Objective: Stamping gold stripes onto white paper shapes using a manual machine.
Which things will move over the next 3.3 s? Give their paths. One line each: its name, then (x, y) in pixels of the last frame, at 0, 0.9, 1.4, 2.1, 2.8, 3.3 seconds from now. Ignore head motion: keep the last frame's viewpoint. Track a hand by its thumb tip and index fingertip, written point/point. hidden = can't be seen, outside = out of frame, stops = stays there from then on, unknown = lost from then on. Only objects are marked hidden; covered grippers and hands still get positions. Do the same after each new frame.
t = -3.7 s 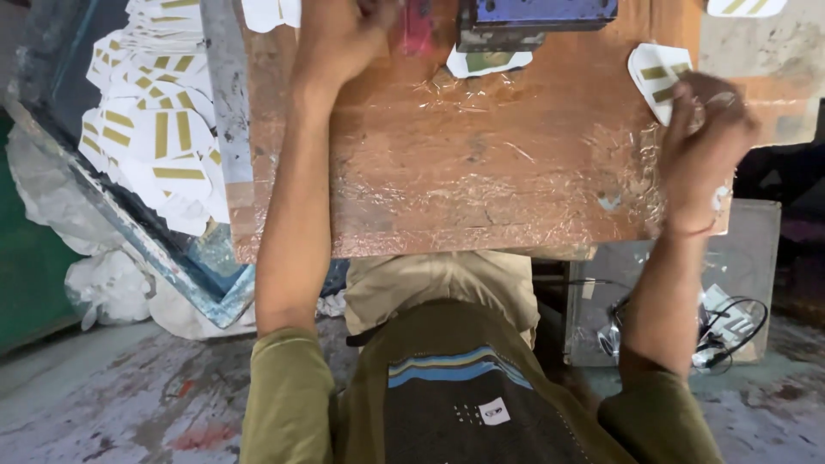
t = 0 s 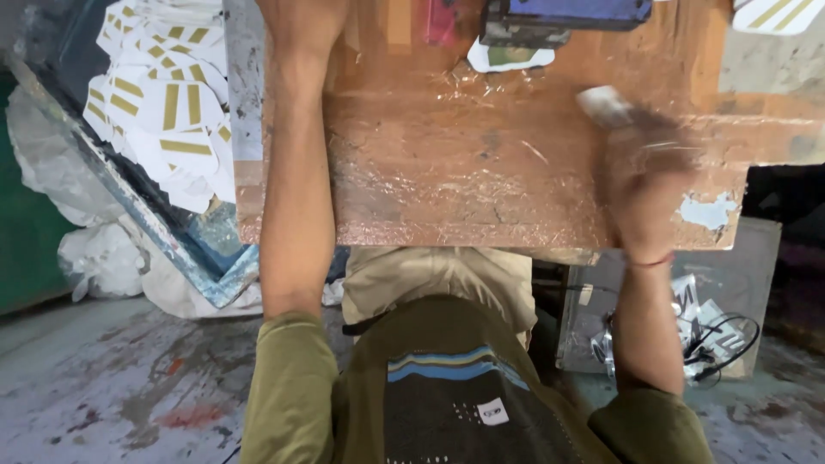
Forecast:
white paper shape with gold stripes: (606, 107) (575, 26) (511, 57) (511, 57) (502, 50) hidden
right hand: (634, 128)/(635, 116) (513, 105)/(549, 49) (484, 168)/(500, 112) (517, 190)/(534, 145) (522, 190)/(539, 143) (530, 185)/(541, 150)

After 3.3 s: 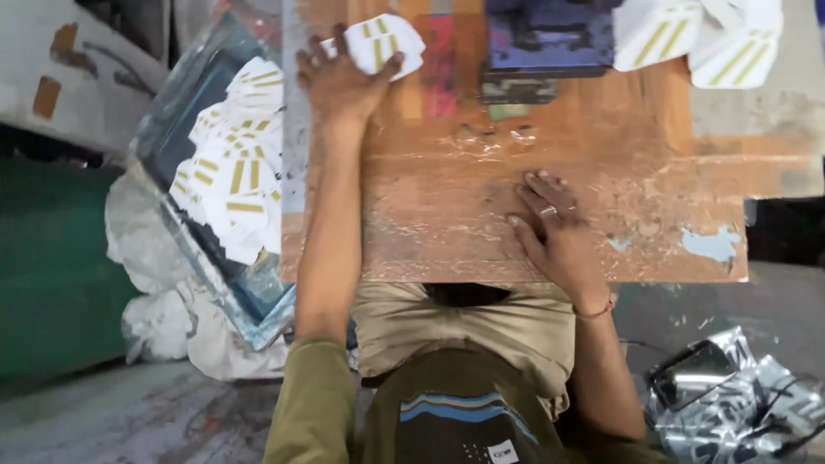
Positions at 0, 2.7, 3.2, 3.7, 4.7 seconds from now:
loose pile of gold-striped paper shapes: (379, 45) hidden hidden (206, 112) hidden

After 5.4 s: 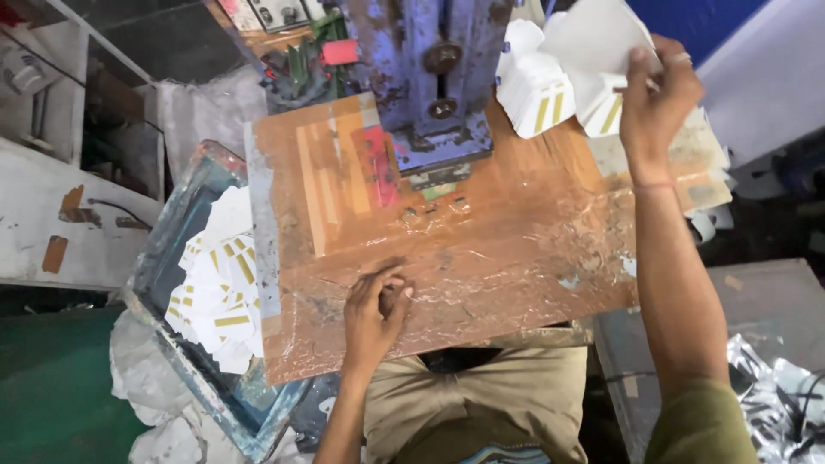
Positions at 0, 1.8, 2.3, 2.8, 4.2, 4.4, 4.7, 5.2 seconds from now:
small stack of gold-striped paper shapes: hidden hidden hidden hidden (542, 116) (546, 152) (542, 158) (545, 169)
thick stack of gold-striped paper shapes: hidden hidden hidden hidden (605, 128) (615, 136) (591, 139) (589, 155)

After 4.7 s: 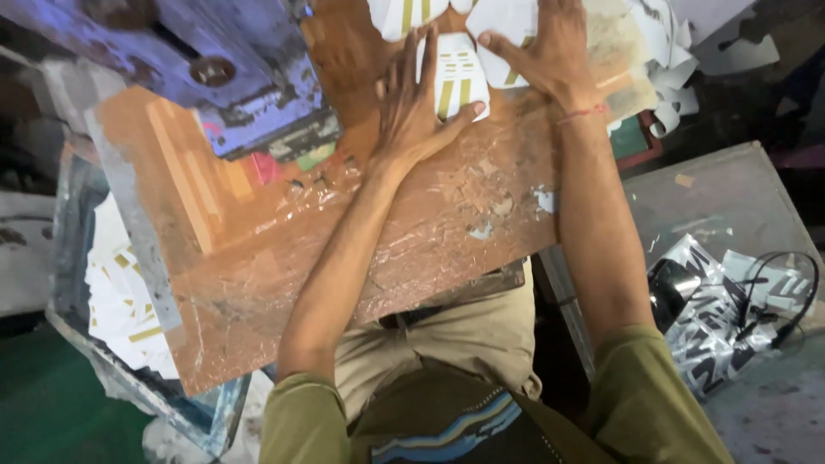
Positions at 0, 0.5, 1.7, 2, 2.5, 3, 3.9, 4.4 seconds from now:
small stack of gold-striped paper shapes: (455, 77) (451, 95) (409, 155) stops
thick stack of gold-striped paper shapes: (507, 41) (490, 70) (319, 178) stops
left hand: (478, 111)/(426, 35) (483, 123)/(416, 60) (285, 300)/(259, 282) (290, 299)/(265, 281) (286, 303)/(261, 286) (317, 184)/(286, 164) (331, 178)/(309, 166) (331, 179)/(310, 169)
right hand: (485, 40)/outside (507, 39)/(520, 28) (366, 223)/(360, 165) (356, 230)/(353, 172) (377, 233)/(374, 188) (391, 171)/(382, 147) (380, 176)/(369, 146) (382, 175)/(373, 147)

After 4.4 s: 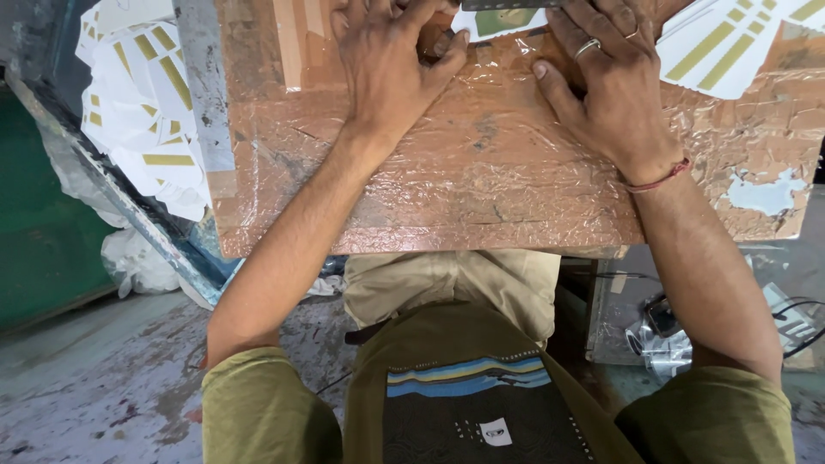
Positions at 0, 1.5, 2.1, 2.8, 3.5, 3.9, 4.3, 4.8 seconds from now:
white paper shape with gold stripes: (499, 21) (486, 17) (486, 17) (486, 17) (484, 9) (483, 15) (502, 11) (498, 2)
left hand: (465, 38)/(448, 12) (443, 32)/(433, 10) (440, 33)/(425, 9) (436, 16)/(412, 17) (442, 23)/(422, 19) (439, 26)/(422, 22) (478, 53)/(470, 38) (511, 43)/(519, 5)
right hand: (547, 63)/(556, 17) (530, 63)/(543, 12) (571, 33)/(572, 26) (579, 22)/(584, 19) (577, 21)/(580, 17) (578, 23)/(583, 17) (643, 11)/(642, 4) (596, 20)/(597, 12)

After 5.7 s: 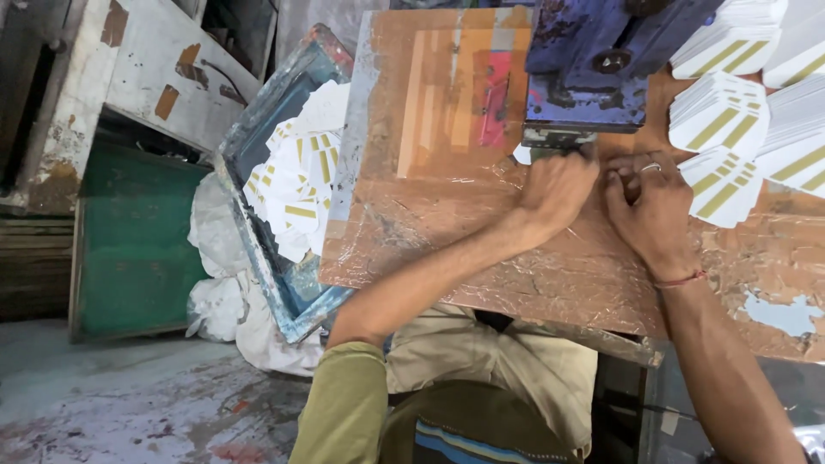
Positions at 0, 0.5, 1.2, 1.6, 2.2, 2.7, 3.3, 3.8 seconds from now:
white paper shape with gold stripes: (526, 153) (547, 155) (539, 150) (553, 152) stops
piece of brown tape: hidden hidden hidden hidden (507, 169) (526, 38) (508, 175) hidden
left hand: (576, 175)/(579, 173) (569, 183)/(566, 156) (567, 187)/(591, 165) (599, 193)/(595, 179) (524, 162)/(518, 141) (554, 42)/(527, 13) (507, 182)/(499, 162) (532, 184)/(533, 163)
right hand: (613, 176)/(616, 166) (616, 175)/(618, 166) (616, 168)/(618, 159) (630, 172)/(632, 160) (623, 175)/(623, 165) (626, 175)/(626, 165) (614, 179)/(614, 173) (622, 176)/(621, 166)

